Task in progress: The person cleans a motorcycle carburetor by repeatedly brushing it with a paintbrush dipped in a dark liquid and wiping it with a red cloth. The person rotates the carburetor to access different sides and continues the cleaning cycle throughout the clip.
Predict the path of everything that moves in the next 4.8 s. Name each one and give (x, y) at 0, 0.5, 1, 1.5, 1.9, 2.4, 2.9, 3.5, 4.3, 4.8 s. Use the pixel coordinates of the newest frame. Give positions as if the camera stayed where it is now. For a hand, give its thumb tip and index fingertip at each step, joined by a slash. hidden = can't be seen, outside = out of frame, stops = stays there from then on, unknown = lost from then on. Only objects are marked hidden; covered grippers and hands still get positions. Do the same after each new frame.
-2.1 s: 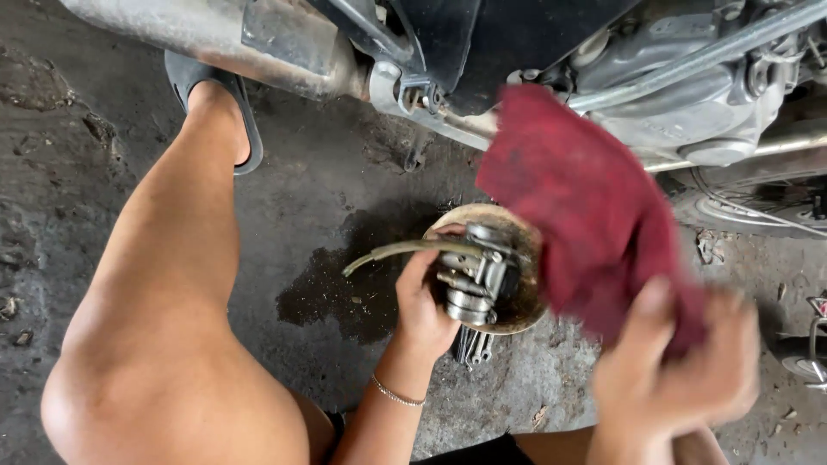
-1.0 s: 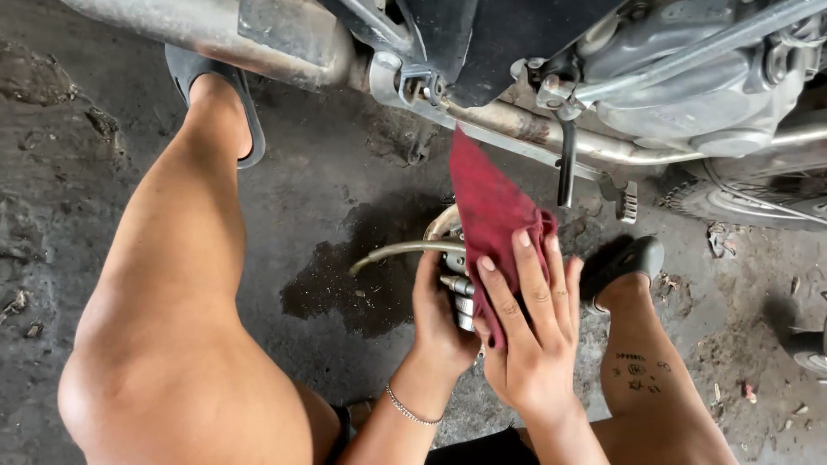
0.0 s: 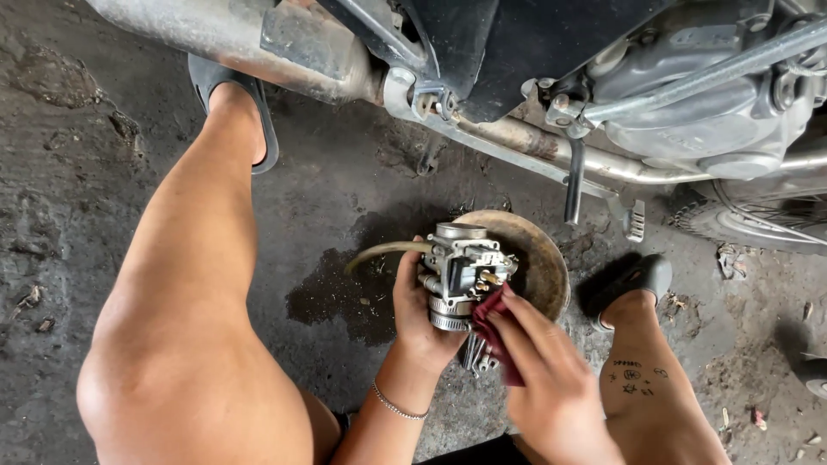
metal carburetor with hose: (463, 275) (472, 273) (513, 302) (524, 309) (528, 305) (517, 322) (510, 311) (513, 328) (534, 275) (549, 291)
red cloth: (498, 329) (519, 301) (567, 325) (590, 328) (572, 339) (567, 352) (646, 314) (573, 315) (598, 293) (583, 271)
left hand: (427, 246)/(467, 242) (442, 230)/(495, 230) (488, 240)/(520, 253) (511, 254)/(528, 266) (515, 266)/(525, 272) (508, 271)/(521, 277) (507, 261)/(522, 288) (520, 270)/(537, 285) (547, 276)/(533, 268) (498, 261)/(532, 256)
right hand: (523, 340)/(512, 306) (535, 321)/(524, 286) (575, 330)/(566, 315) (637, 338)/(595, 299) (565, 321)/(558, 314) (568, 326)/(565, 326) (696, 320)/(652, 271) (572, 311)/(555, 305) (589, 283)/(605, 272) (590, 261)/(584, 244)

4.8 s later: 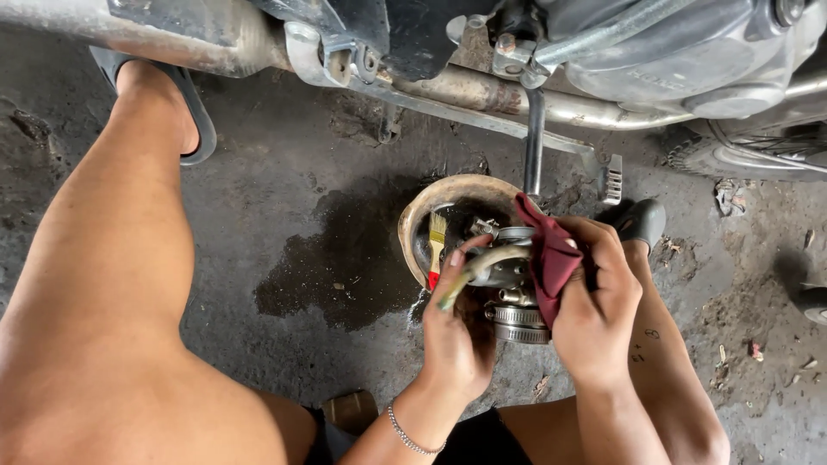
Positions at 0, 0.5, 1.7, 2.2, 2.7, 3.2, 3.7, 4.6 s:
metal carburetor with hose: (514, 284) (503, 295) (454, 309) (418, 305) (411, 304) (468, 304) (477, 294) (432, 257)
red cloth: (550, 258) (575, 264) (746, 274) (676, 238) (546, 279) (557, 321) (522, 358) (529, 356)
left hand: (455, 254)/(495, 242) (458, 255)/(524, 242) (441, 250)/(524, 243) (431, 240)/(512, 234) (434, 237)/(503, 230) (448, 259)/(509, 245) (450, 251)/(474, 242) (392, 251)/(428, 229)
right hand: (558, 247)/(551, 227) (566, 269)/(567, 237) (824, 272)/(743, 288) (733, 243)/(737, 231) (581, 249)/(557, 245) (528, 313)/(518, 263) (524, 306)/(514, 265) (511, 294)/(529, 276)

